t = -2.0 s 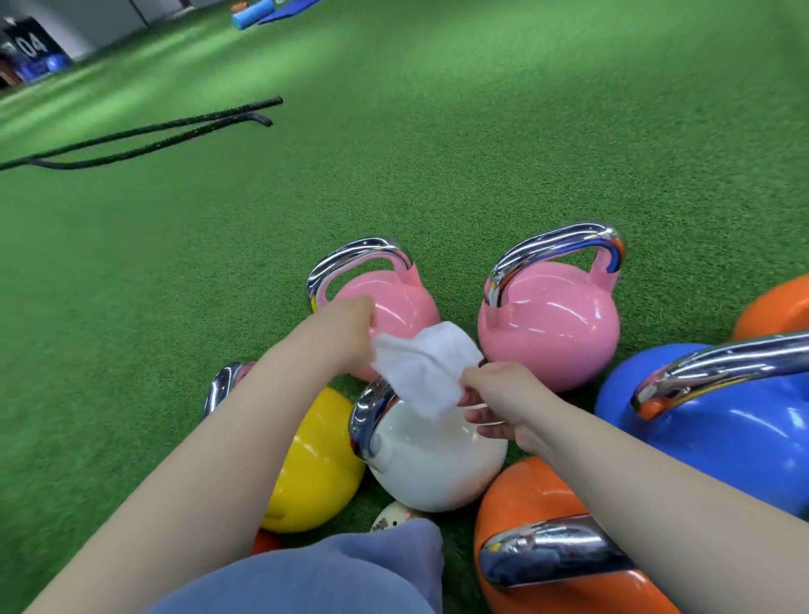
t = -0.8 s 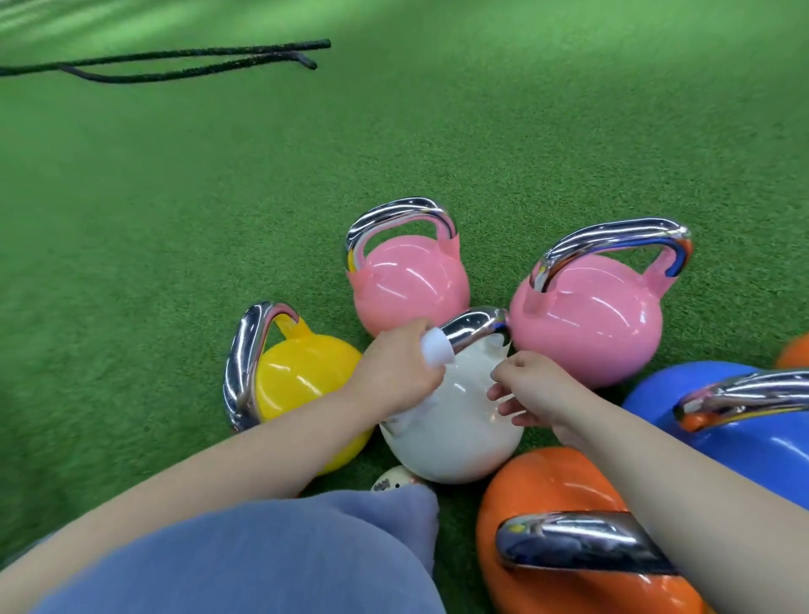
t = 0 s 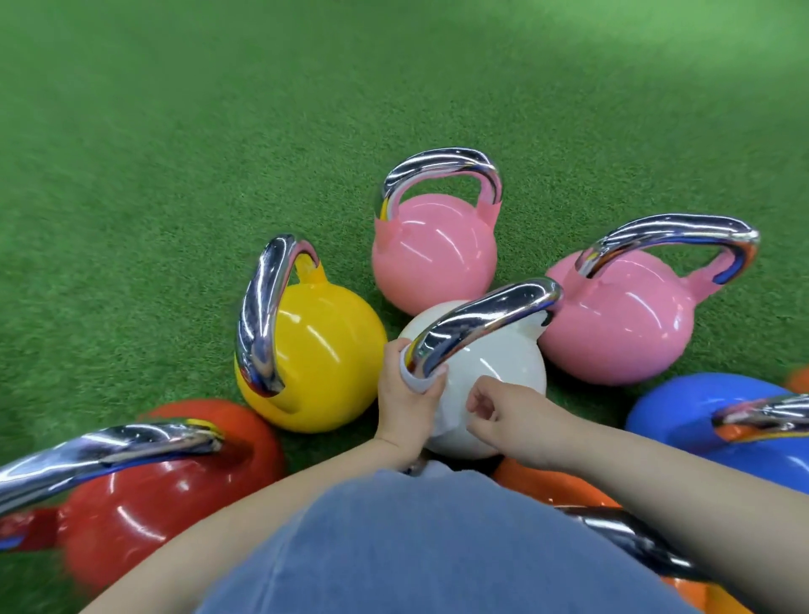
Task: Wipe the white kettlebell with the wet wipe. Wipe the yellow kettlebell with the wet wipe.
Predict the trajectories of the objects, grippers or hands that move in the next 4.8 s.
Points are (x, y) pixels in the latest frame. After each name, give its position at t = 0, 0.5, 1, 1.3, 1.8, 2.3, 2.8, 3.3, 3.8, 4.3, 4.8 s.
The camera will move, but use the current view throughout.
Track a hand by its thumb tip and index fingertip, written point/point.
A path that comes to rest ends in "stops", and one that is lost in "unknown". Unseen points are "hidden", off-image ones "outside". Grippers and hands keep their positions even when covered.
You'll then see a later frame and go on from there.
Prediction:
white wet wipe: (417, 379) (407, 388) (323, 345) (234, 287) (269, 301) (287, 261) (299, 227) (271, 290) (278, 270) (266, 306) (258, 335)
left hand: (449, 365)/(424, 346) (438, 404)/(447, 371) (333, 291)/(363, 269) (240, 233)/(231, 192) (187, 266)/(169, 228) (299, 271)/(267, 276) (293, 257)/(291, 262) (288, 322)/(262, 303) (283, 325)/(276, 286) (280, 359)/(259, 327) (232, 346)/(257, 334)
right hand: (465, 415)/(466, 407) (422, 407)/(440, 424) (306, 339)/(335, 341) (253, 291)/(260, 311) (297, 272)/(287, 278) (320, 290)/(291, 280) (277, 231)/(275, 236) (271, 312)/(262, 337) (248, 264)/(262, 287) (233, 313)/(268, 328) (233, 321)/(259, 318)

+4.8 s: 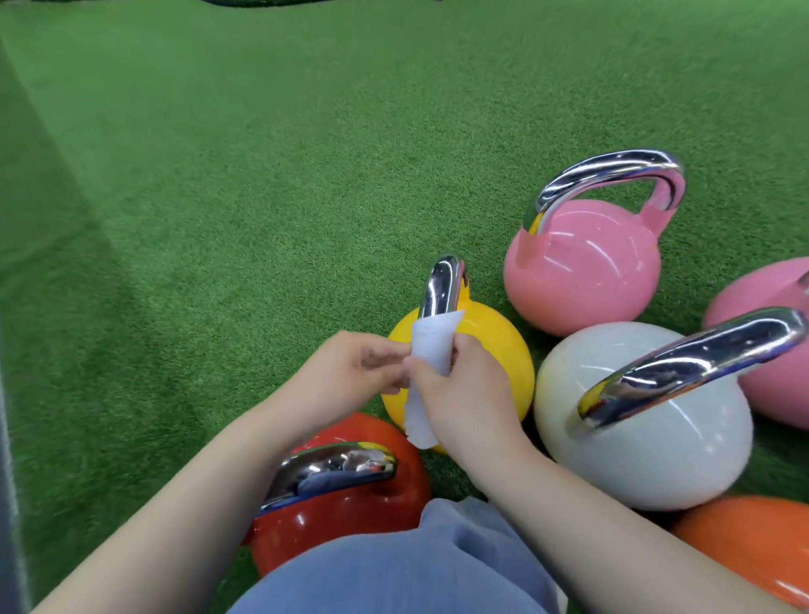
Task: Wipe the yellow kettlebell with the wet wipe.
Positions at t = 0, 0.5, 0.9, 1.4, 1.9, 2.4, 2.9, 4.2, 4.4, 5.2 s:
white wet wipe: (431, 361) (425, 376) (427, 383) (441, 411) (460, 409) (439, 418) stops
left hand: (406, 371)/(429, 360) (390, 357)/(403, 355) (383, 343)/(399, 344) (404, 405)/(407, 402) (408, 447)/(434, 441) (412, 433)/(426, 430) (412, 412)/(413, 415) (408, 409)/(425, 401) (423, 412)/(428, 395) (425, 425)/(427, 407)
right hand: (410, 347)/(428, 342) (402, 383)/(378, 360) (393, 390)/(395, 383) (405, 396)/(422, 392) (436, 441)/(489, 387) (416, 424)/(423, 395) (451, 443)/(451, 398) (442, 415)/(427, 386) (430, 423)/(429, 389) (422, 414)/(426, 395)

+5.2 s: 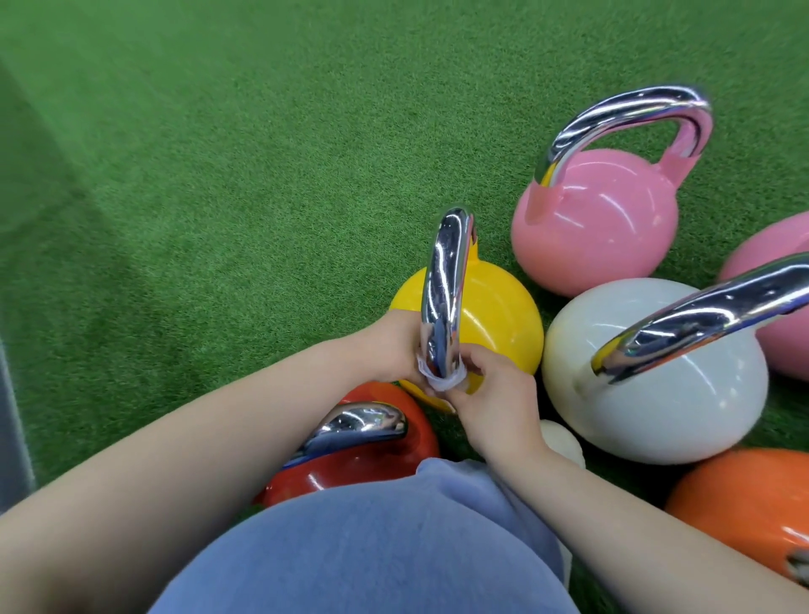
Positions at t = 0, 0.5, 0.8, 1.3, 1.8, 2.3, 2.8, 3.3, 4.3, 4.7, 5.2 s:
white wet wipe: (442, 380) (426, 381) (451, 387) (445, 382) (440, 380) (439, 341) (445, 373) (441, 316) (463, 235) (468, 235) (450, 247)
left hand: (432, 384)/(433, 366) (401, 328)/(406, 333) (438, 387)/(413, 371) (393, 349)/(389, 358) (437, 392)/(436, 365) (437, 326)/(439, 265) (434, 392)/(435, 361) (447, 261)/(426, 243) (467, 238)/(463, 242) (467, 236)/(458, 231) (472, 263)/(442, 246)
right hand: (429, 373)/(432, 354) (420, 378)/(452, 366) (445, 393)/(451, 371) (446, 380)/(455, 381) (431, 375)/(430, 385) (442, 333)/(428, 322) (439, 383)/(440, 359) (442, 283)/(439, 295) (502, 323)/(469, 282) stops

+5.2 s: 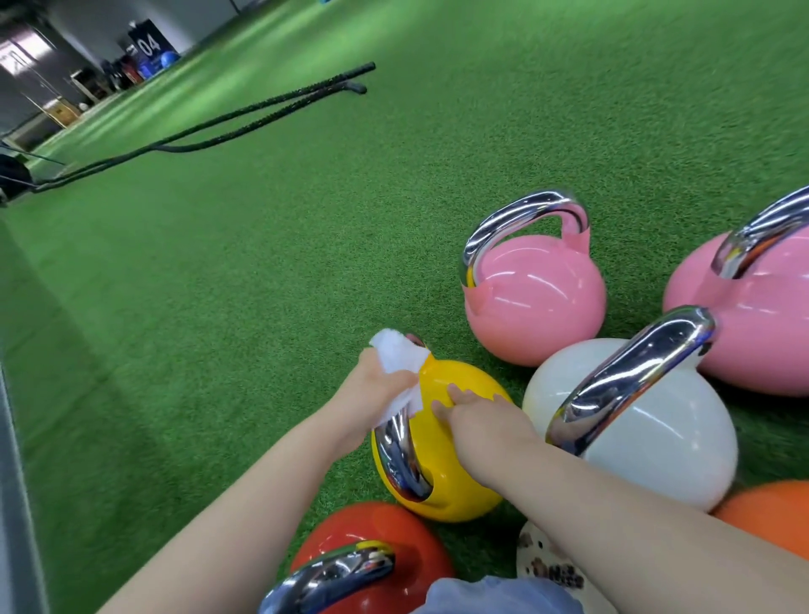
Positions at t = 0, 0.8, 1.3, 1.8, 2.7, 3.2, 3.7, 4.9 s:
white wet wipe: (399, 367) (396, 375) (400, 384) (406, 361) (414, 354) (408, 369) (405, 336) (420, 337)
left hand: (419, 379)/(396, 366) (399, 374)/(386, 343) (392, 370)/(379, 380) (421, 348)/(406, 356) (424, 359)/(416, 361) (386, 306)/(419, 360) (401, 304)/(424, 308) (401, 365)/(411, 363)
right hand: (466, 426)/(430, 390) (472, 429)/(429, 390) (471, 428)/(431, 390) (463, 425)/(433, 389) (471, 426)/(432, 390) (465, 436)/(437, 406) (399, 289)/(385, 283) (430, 371)/(433, 362)

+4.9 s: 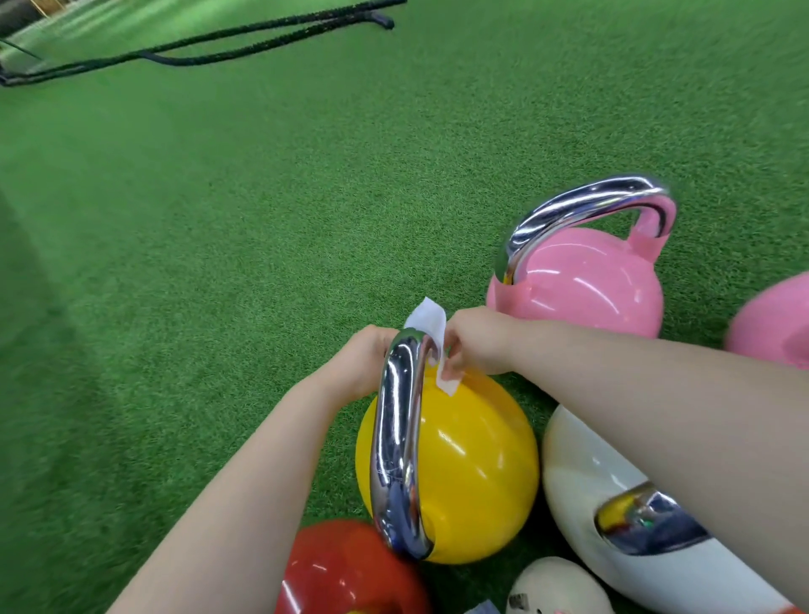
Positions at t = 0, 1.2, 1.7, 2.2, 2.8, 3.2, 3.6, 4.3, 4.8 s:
white wet wipe: (434, 335) (443, 341) (425, 333) (415, 329) (406, 347) (410, 371) (414, 353) (398, 421) (405, 417)
left hand: (403, 364)/(416, 364) (418, 386)/(421, 385) (428, 368)/(424, 370) (424, 365)/(421, 364) (394, 362)/(387, 367) (306, 352)/(359, 330) (411, 331)/(406, 362) (399, 440)/(406, 444) (425, 430)/(399, 433)
right hand: (439, 379)/(443, 366) (436, 376)/(448, 380) (429, 374)/(455, 366) (414, 359)/(440, 361) (414, 371)/(396, 337) (493, 337)/(457, 295) (406, 329)/(382, 340) (399, 456)/(390, 457) (393, 366)/(397, 394)

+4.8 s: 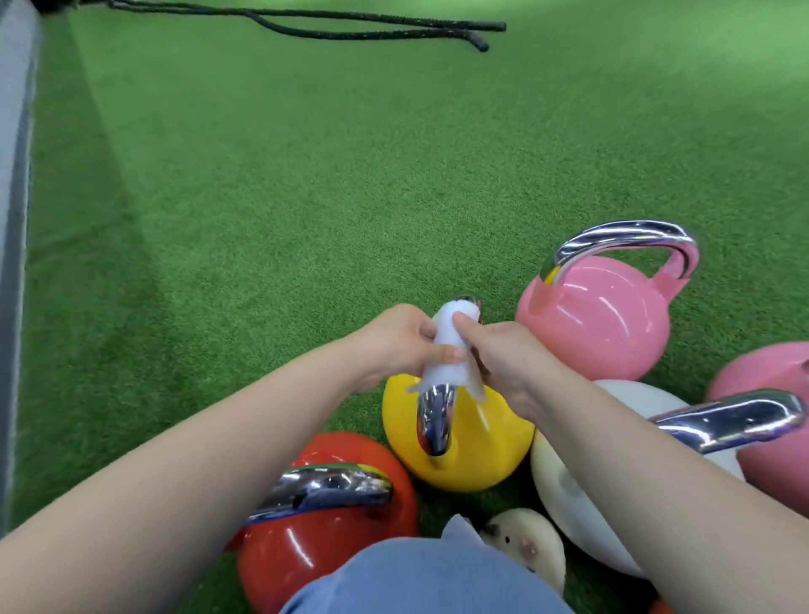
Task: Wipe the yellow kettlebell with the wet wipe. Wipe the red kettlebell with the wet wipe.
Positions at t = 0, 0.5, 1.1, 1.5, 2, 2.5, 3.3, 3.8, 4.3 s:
white wet wipe: (451, 351) (439, 422) (438, 450) (430, 453) (433, 452) (434, 449) (427, 468) (390, 445) (366, 449)
left hand: (470, 357)/(441, 363) (431, 464)/(435, 412) (430, 433)/(423, 427) (426, 447)/(428, 421) (427, 413)/(426, 408) (406, 435)/(433, 412) (344, 425)/(344, 427) (324, 419)/(326, 412) (285, 369)/(316, 364)
right hand: (452, 312)/(443, 337) (423, 443)/(428, 436) (437, 488)/(462, 444) (425, 445)/(439, 427) (446, 498)/(447, 447) (425, 445)/(435, 418) (408, 484)/(456, 501) (373, 450)/(367, 446) (367, 435)/(327, 433)

